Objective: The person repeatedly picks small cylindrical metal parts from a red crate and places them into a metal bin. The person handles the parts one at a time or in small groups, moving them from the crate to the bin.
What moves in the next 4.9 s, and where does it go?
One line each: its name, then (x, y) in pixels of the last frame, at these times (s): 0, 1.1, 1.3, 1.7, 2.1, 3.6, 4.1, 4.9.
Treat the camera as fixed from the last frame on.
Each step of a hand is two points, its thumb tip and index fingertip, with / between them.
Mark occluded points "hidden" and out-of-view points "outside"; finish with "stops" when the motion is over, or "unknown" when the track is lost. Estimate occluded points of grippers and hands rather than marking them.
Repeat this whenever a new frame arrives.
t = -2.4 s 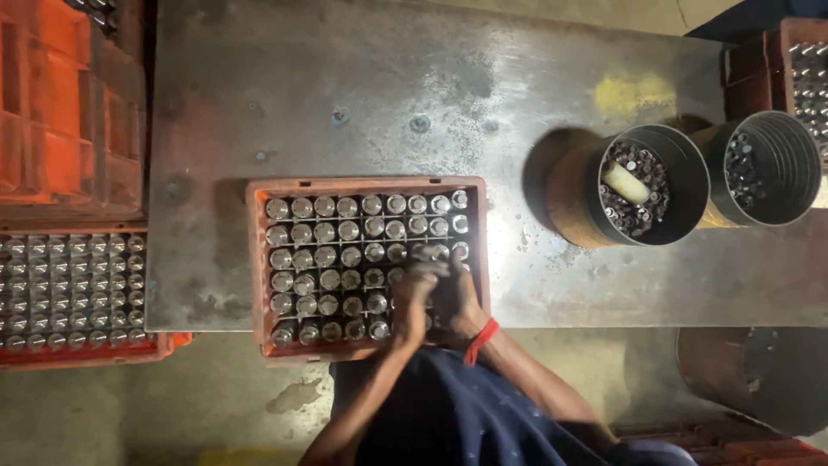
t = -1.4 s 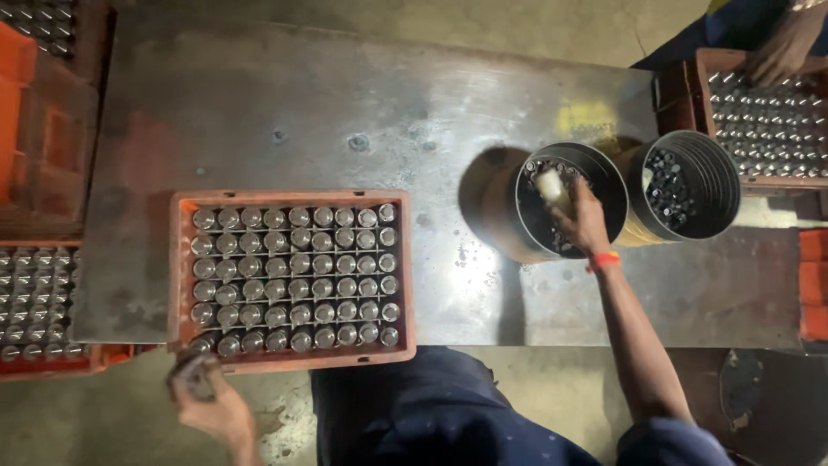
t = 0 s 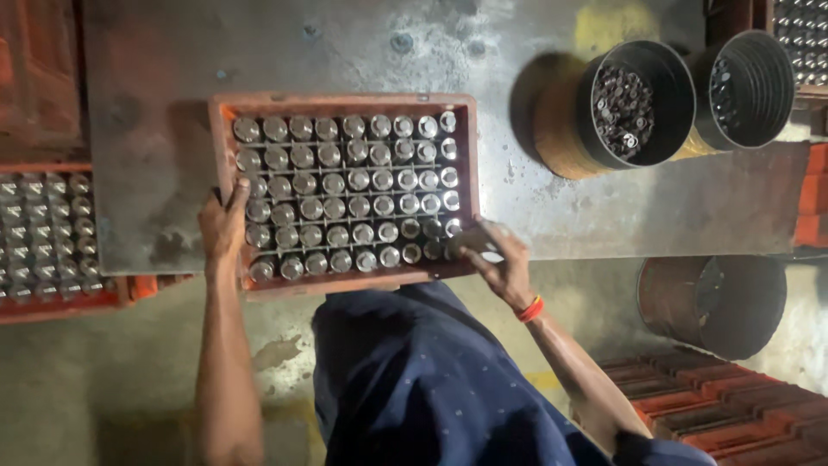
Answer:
cream cylindrical tapping tool: (476, 239) (457, 166) (475, 132) (462, 105) (457, 86) (411, 180) (413, 208) (434, 227)
handful of small dark metal parts: (217, 198) (212, 188) (207, 190) (207, 189) (209, 189) (221, 181) (224, 189) (226, 187)
left hand: (245, 178)/(236, 188) (234, 173)/(208, 179) (233, 173)/(203, 178) (232, 176)/(202, 178) (237, 180)/(208, 182) (241, 167)/(218, 174) (252, 164)/(239, 183) (248, 160)/(239, 184)
right hand: (467, 255)/(481, 225) (466, 167)/(476, 137) (469, 143)/(483, 111) (465, 104)/(482, 70) (437, 110)/(451, 83) (425, 186)/(429, 155) (426, 201)/(429, 182) (453, 225)/(460, 201)

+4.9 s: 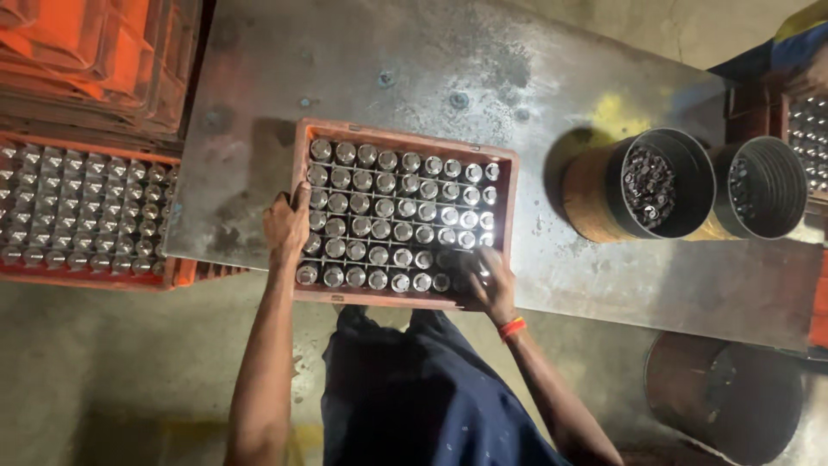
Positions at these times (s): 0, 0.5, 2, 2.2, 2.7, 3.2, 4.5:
cream cylindrical tapping tool: (468, 265) (483, 288) (447, 214) (451, 223) (446, 206) (448, 189) (385, 150)
handful of small dark metal parts: (285, 201) (286, 201) (275, 252) (276, 251) (276, 252) (275, 252) (283, 253)
left hand: (310, 181)/(295, 200) (309, 181)/(296, 201) (293, 246)/(274, 241) (294, 246)/(276, 241) (294, 246)/(278, 241) stops
right hand: (481, 269)/(491, 247) (480, 290)/(490, 271) (440, 228)/(453, 202) (451, 227)/(462, 199) (451, 209)/(464, 181) (453, 180)/(462, 157) (370, 157)/(376, 130)

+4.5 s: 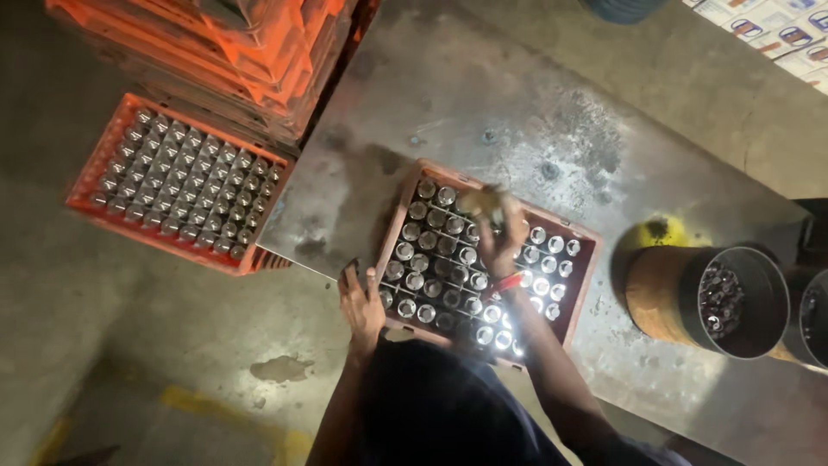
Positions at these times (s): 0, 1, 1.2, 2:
cream cylindrical tapping tool: (483, 205) (496, 252) (471, 261) (466, 303)
right hand: (466, 206)/(481, 186) (482, 257)/(497, 236) (467, 267)/(476, 249) (463, 304)/(473, 283)

